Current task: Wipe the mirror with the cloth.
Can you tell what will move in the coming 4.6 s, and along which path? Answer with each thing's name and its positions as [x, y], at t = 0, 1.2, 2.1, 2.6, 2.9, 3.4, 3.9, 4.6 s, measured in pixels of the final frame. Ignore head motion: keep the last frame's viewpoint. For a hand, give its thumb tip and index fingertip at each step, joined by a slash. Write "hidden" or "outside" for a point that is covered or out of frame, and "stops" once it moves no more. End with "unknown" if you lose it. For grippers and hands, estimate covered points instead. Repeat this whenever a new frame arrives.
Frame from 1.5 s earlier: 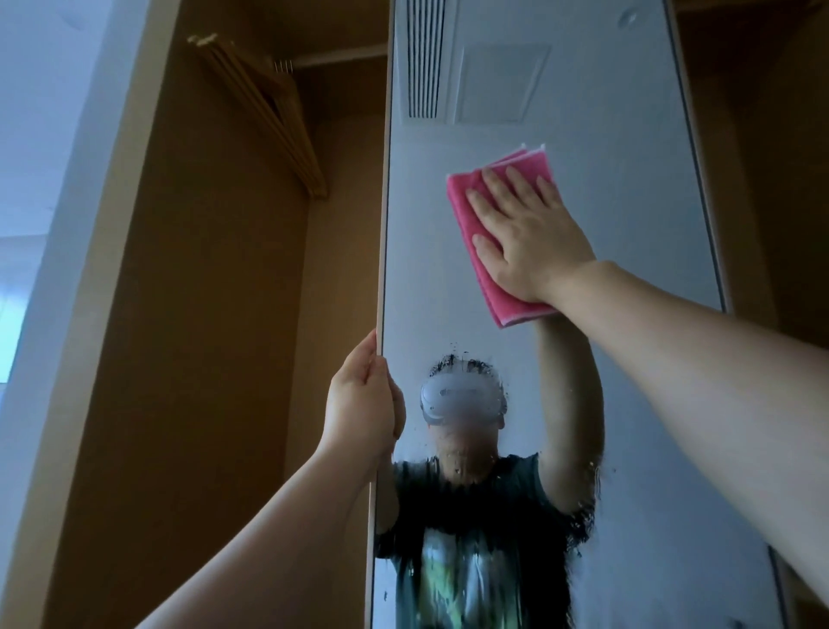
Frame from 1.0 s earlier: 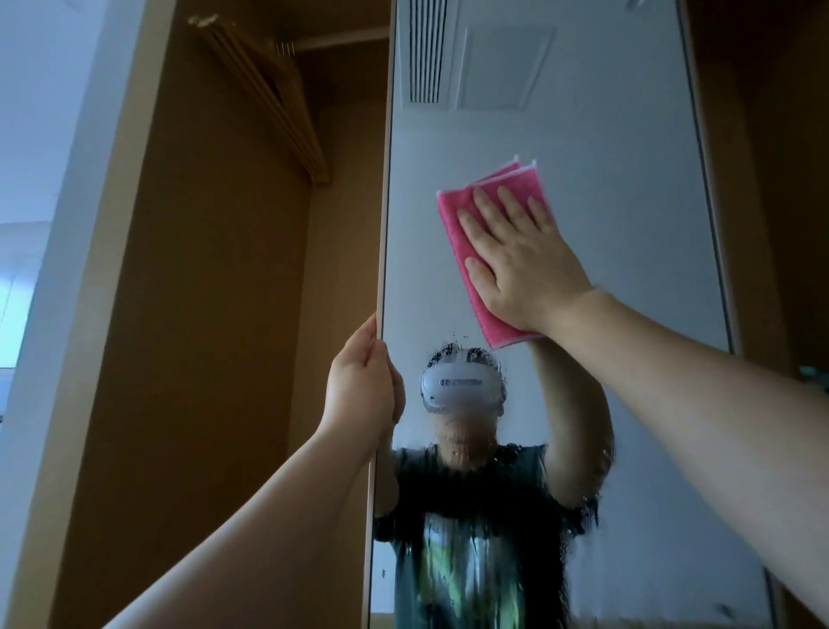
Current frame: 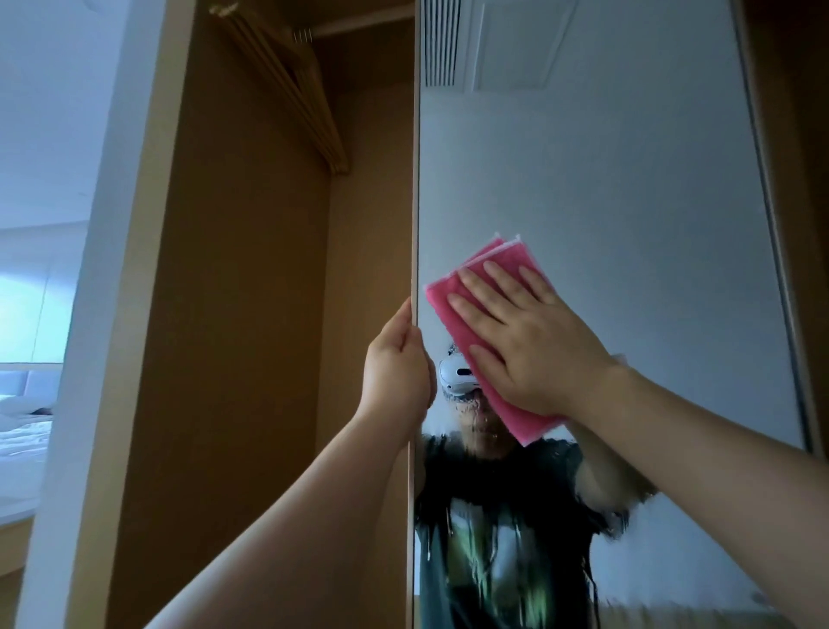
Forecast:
pink cleaning cloth: [500, 340] [462, 303] [467, 400] [468, 400] [469, 419] [461, 544] [478, 556] [583, 456]
left hand: [411, 327]/[428, 294] [414, 321]/[430, 284] [399, 483]/[434, 455] [388, 561]/[419, 486] [394, 567]/[418, 482] [399, 566]/[429, 491] [404, 556]/[434, 495] [404, 571]/[428, 494]
right hand: [467, 339]/[455, 290] [423, 305]/[423, 259] [434, 409]/[432, 350] [434, 413]/[431, 351] [433, 433]/[431, 369] [418, 562]/[426, 483] [449, 579]/[436, 498] [554, 473]/[544, 402]

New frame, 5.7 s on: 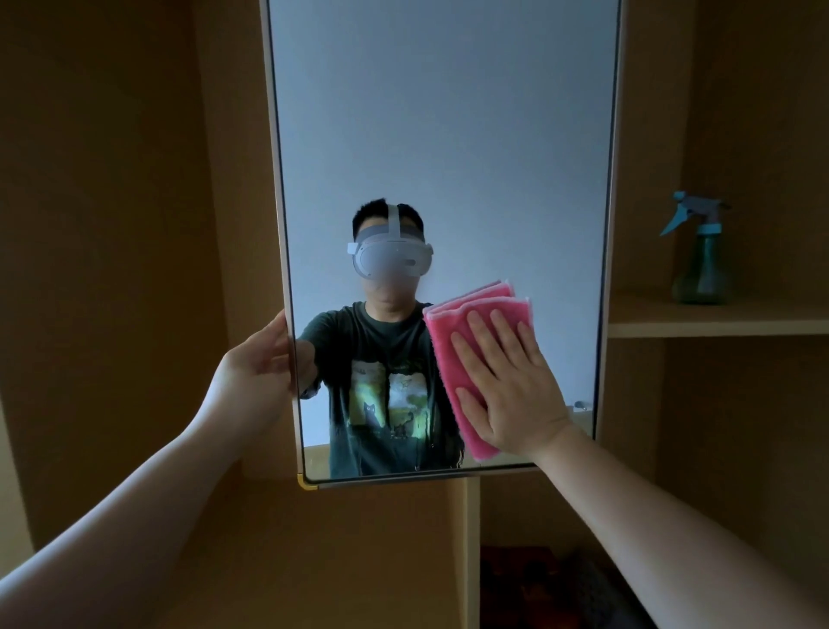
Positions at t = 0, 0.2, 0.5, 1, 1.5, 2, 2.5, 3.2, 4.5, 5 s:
pink cleaning cloth: [484, 367] [489, 359] [533, 303] [565, 277] [563, 397] [562, 401] [530, 404] [451, 413] [349, 450] [349, 447]
left hand: [301, 374]/[311, 317] [297, 375]/[311, 316] [297, 373]/[317, 313] [300, 377]/[319, 322] [289, 375]/[311, 313] [282, 395]/[303, 338] [283, 395]/[308, 342] [292, 396]/[301, 358] [285, 407]/[305, 335] [266, 338]/[298, 287]
right hand: [456, 381]/[454, 325] [467, 374]/[459, 319] [502, 311]/[505, 253] [528, 280]/[541, 226] [525, 398]/[539, 346] [520, 403]/[535, 348] [489, 405]/[506, 351] [406, 416]/[428, 361] [316, 495]/[303, 443] [327, 441]/[331, 423]

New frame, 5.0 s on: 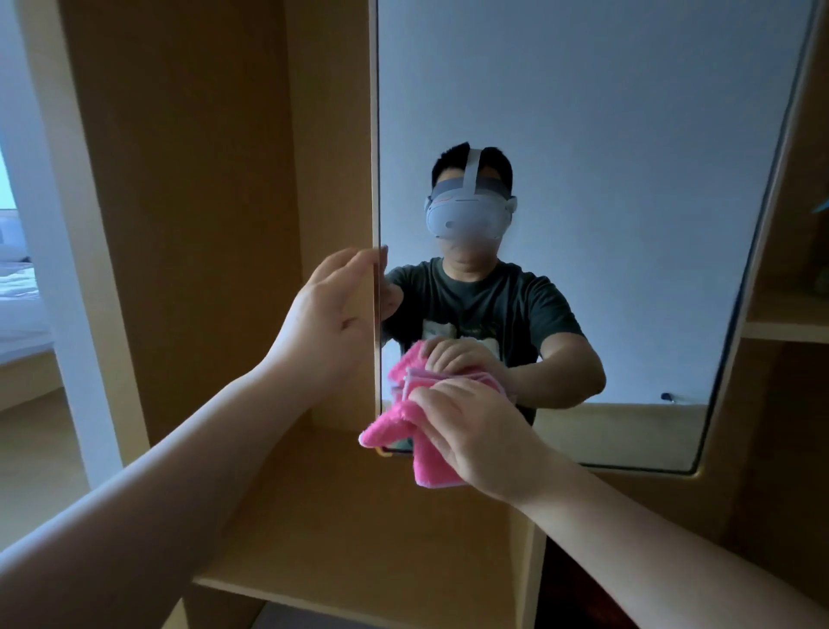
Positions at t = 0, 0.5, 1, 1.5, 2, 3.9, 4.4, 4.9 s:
pink cleaning cloth: [430, 425] outside outside outside outside outside outside outside
left hand: [355, 311]/[388, 261] outside outside outside outside outside unknown
right hand: [409, 417]/[413, 399] outside outside outside outside outside outside outside

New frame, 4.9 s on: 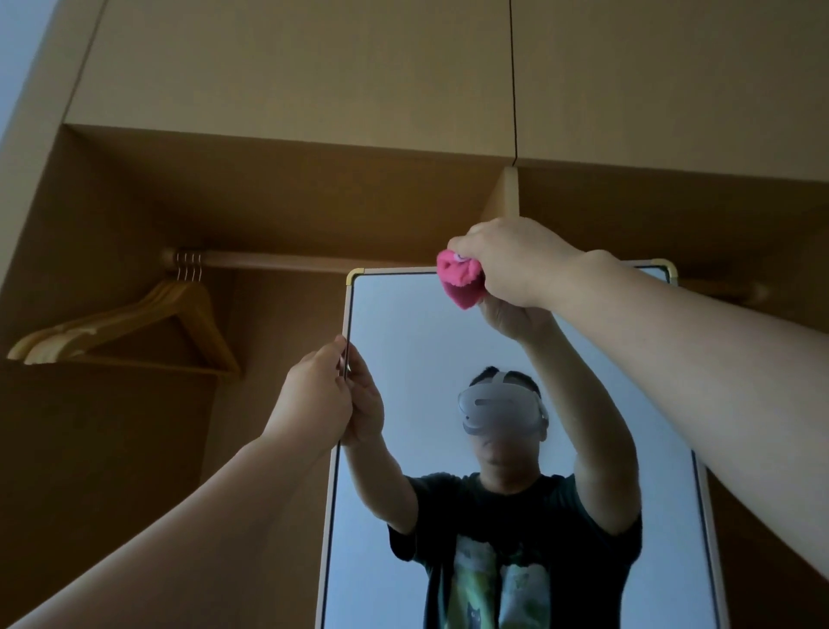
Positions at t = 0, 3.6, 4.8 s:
pink cleaning cloth: [461, 274] [693, 361] [693, 469]
right hand: [471, 260]/[462, 271] [684, 400]/[681, 376] [682, 502]/[673, 457]

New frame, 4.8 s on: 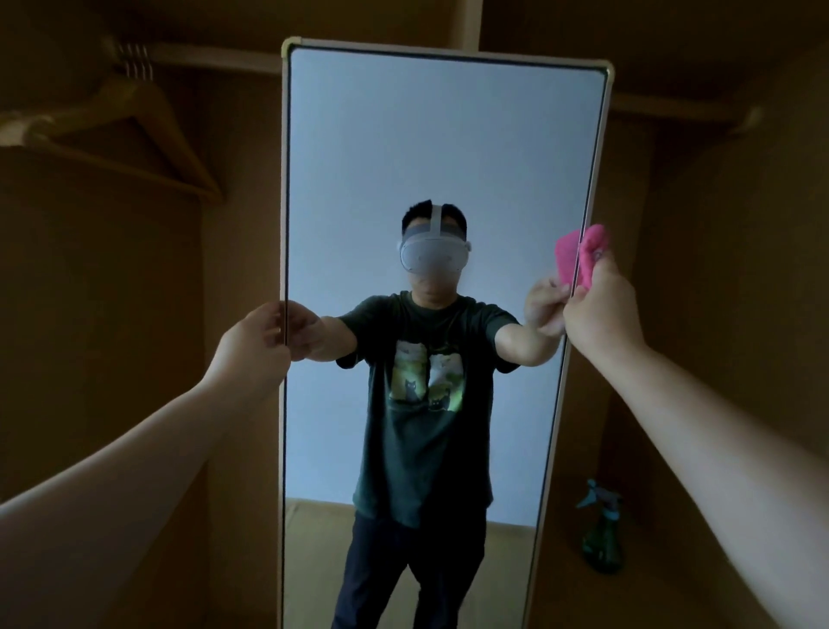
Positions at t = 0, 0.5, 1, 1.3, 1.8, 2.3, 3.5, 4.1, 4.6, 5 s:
pink cleaning cloth: [589, 257] [587, 284] [581, 316] [579, 338] [574, 367] [568, 397] [562, 465] [557, 509] [552, 538] [551, 554]
right hand: [573, 281]/[579, 249] [578, 309]/[579, 273] [563, 340]/[571, 304] [572, 357]/[574, 322] [555, 380]/[559, 358] [553, 412]/[555, 389] [551, 495]/[552, 464] [545, 541]/[550, 504] [541, 570]/[542, 534] [539, 587]/[543, 561]

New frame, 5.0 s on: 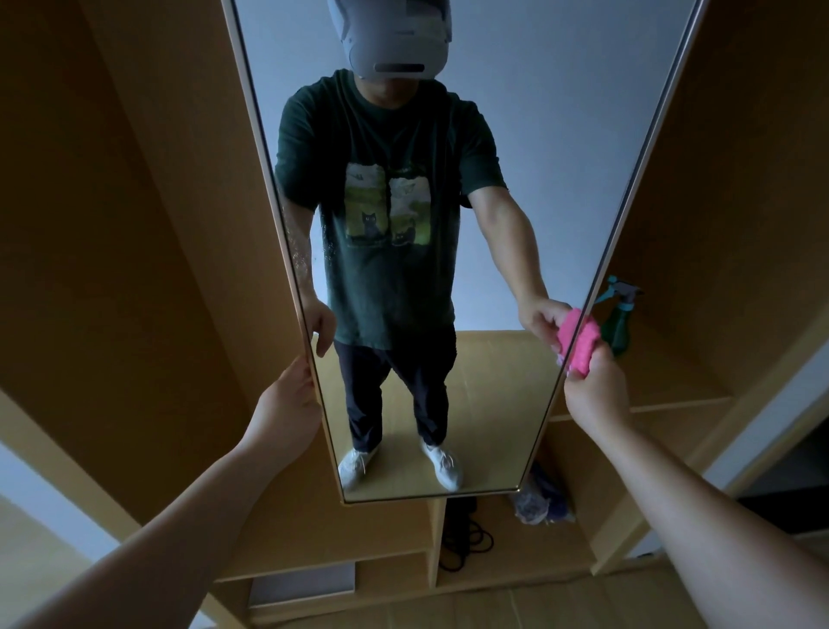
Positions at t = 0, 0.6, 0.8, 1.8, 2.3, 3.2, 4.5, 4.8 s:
pink cleaning cloth: [583, 342] [572, 365] [568, 376] [559, 413] [551, 437] [540, 472] [603, 470] [617, 420]
left hand: [306, 396]/[323, 351] [304, 413]/[317, 345] [307, 419]/[319, 345] [332, 460]/[330, 405] [323, 469]/[325, 409] [320, 472]/[320, 412] [395, 496]/[413, 471] [481, 440]/[501, 417]
right hand: [570, 370]/[573, 349] [559, 394]/[564, 376] [558, 406]/[562, 383] [550, 439]/[553, 420] [549, 466]/[550, 444] [537, 501]/[541, 475] [618, 493]/[610, 473] [634, 435]/[618, 405]

